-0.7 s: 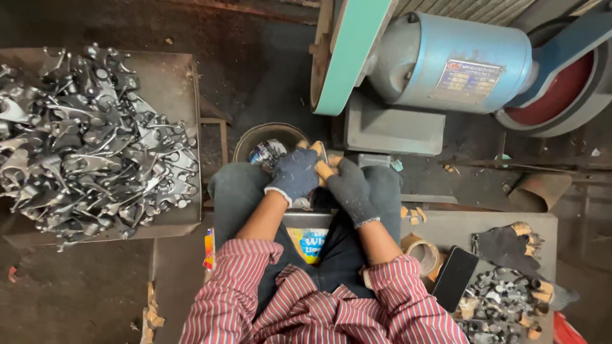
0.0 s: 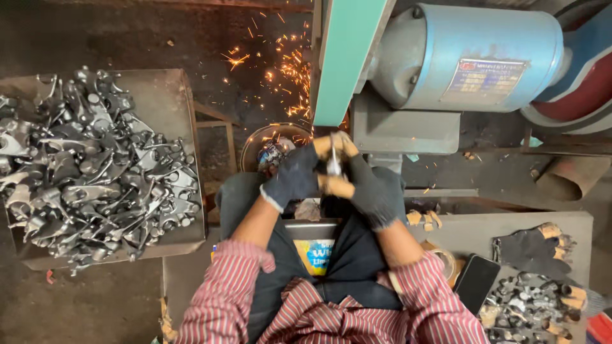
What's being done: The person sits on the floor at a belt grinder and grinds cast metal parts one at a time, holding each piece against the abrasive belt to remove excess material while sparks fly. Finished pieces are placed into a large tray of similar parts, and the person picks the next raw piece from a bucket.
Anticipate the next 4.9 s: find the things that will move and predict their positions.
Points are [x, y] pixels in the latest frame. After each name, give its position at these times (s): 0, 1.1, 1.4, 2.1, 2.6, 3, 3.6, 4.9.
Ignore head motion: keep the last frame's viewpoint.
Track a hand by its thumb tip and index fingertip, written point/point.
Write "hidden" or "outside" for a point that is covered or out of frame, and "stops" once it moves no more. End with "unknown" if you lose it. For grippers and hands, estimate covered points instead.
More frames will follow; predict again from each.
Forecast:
cast metal fork part: [334, 162] [330, 178] [337, 165] [290, 156] [209, 172] [144, 185] stops
cast metal fork part: hidden hidden hidden hidden hidden [265, 204] [283, 143] [299, 192]
left hand: [334, 176]/[336, 147] [331, 185]/[334, 155] [332, 173]/[330, 150] [320, 155]/[324, 156] [138, 159]/[142, 150] [259, 206]/[252, 174] [283, 154]/[278, 150] [298, 204]/[301, 191]
right hand: [317, 178]/[336, 129] [323, 188]/[340, 149] [339, 159]/[332, 157] [316, 127]/[306, 129] [249, 220]/[250, 197] [270, 202]/[261, 191] [287, 138]/[274, 144] [296, 199]/[308, 182]

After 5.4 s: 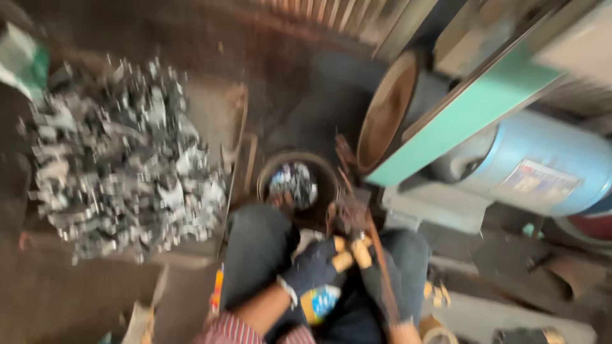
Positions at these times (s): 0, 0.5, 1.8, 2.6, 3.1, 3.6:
cast metal fork part: [352, 237] [333, 243] [364, 239] [363, 200] [358, 204] [359, 206]
left hand: [352, 258]/[352, 251] [324, 254]/[328, 248] [364, 243]/[356, 247] [359, 211]/[355, 212] stops
right hand: [358, 247]/[367, 244] outside outside outside outside outside

